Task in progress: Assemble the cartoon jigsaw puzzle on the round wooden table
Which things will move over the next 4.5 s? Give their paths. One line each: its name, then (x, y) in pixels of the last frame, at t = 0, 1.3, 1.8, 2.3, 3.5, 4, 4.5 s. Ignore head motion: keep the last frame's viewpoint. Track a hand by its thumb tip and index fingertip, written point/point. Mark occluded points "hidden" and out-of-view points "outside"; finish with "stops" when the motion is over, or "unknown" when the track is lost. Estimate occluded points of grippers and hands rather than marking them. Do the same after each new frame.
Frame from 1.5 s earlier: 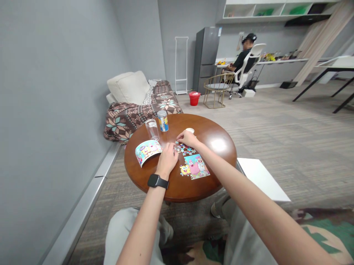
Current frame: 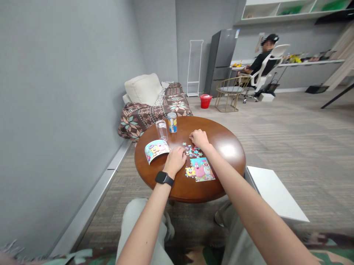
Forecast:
small jigsaw piece: hidden (201, 157) (202, 161) (202, 161) (189, 170) (191, 171) (191, 175)
left hand: (183, 153)/(186, 154) (202, 166)/(199, 159) (201, 163)/(198, 158) (201, 162)/(198, 158) (187, 174)/(188, 173) (187, 181)/(191, 175) (190, 184)/(194, 182)
right hand: (193, 137)/(190, 138) (203, 163)/(202, 154) (205, 162)/(203, 153) (205, 162)/(203, 153) (201, 165)/(201, 163) (196, 175)/(193, 174) (197, 171)/(194, 173)

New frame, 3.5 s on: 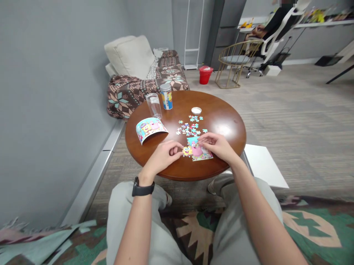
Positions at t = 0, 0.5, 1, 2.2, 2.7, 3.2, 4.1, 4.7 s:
left hand: (183, 154)/(184, 153) (183, 160)/(186, 155) (185, 164)/(189, 161) (186, 162)/(184, 146) (183, 155)/(185, 146) (179, 147)/(181, 137) (182, 144)/(182, 136) (182, 144)/(184, 136)
right hand: (198, 145)/(198, 142) (191, 155)/(189, 154) (193, 151)/(190, 153) (203, 140)/(198, 139) (204, 139)/(199, 133) (201, 139)/(197, 136) (197, 141)/(193, 136) (198, 141)/(192, 135)

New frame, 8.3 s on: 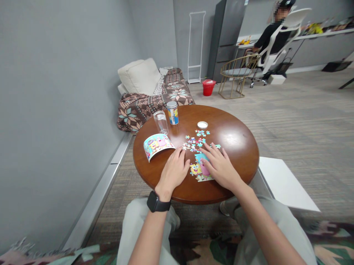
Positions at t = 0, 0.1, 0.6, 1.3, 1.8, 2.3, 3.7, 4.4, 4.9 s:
right hand: (204, 159)/(199, 149) (204, 160)/(198, 151) (216, 153)/(220, 146) (214, 155)/(213, 145) (211, 156)/(207, 147) (210, 154)/(207, 147) (206, 147)/(200, 141) (208, 147)/(202, 144) (209, 147)/(203, 145)

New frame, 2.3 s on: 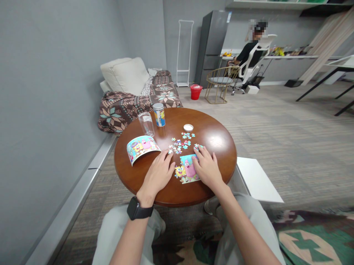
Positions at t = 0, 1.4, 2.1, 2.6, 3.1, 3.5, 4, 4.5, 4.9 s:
right hand: (194, 157)/(193, 149) (191, 150)/(186, 143) (193, 150)/(187, 147) (194, 149)/(188, 147) (194, 150)/(187, 148) (194, 149)/(188, 147) (193, 141)/(189, 138) (188, 136)/(188, 133) (189, 138)/(190, 140)

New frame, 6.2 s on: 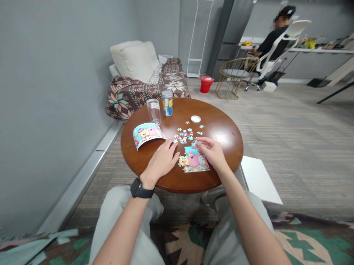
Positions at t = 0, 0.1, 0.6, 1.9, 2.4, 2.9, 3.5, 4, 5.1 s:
turquoise jigsaw piece: (195, 143) (195, 143) (195, 144) (210, 142) (207, 142) (207, 141) (208, 142) hidden hidden
left hand: (178, 152)/(178, 144) (178, 152)/(178, 144) (178, 152)/(179, 144) (176, 151)/(177, 143) (176, 151)/(178, 143) (170, 149)/(167, 139) (170, 150)/(167, 145) (170, 150)/(169, 145) (173, 151)/(173, 145)
right hand: (195, 143)/(194, 140) (195, 143)/(194, 141) (194, 143)/(198, 144) (216, 143)/(212, 143) (212, 143)/(210, 142) (211, 144)/(210, 143) (213, 144)/(210, 143) (221, 143)/(214, 140) (214, 146)/(210, 143)

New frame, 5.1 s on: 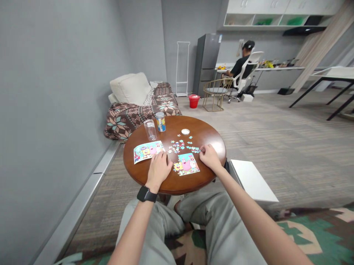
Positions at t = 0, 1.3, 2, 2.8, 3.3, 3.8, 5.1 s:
left hand: (169, 160)/(168, 155) (168, 160)/(169, 156) (169, 161)/(170, 154) (169, 161)/(170, 155) (169, 160)/(170, 155) (169, 160)/(170, 155) (173, 160)/(176, 153)

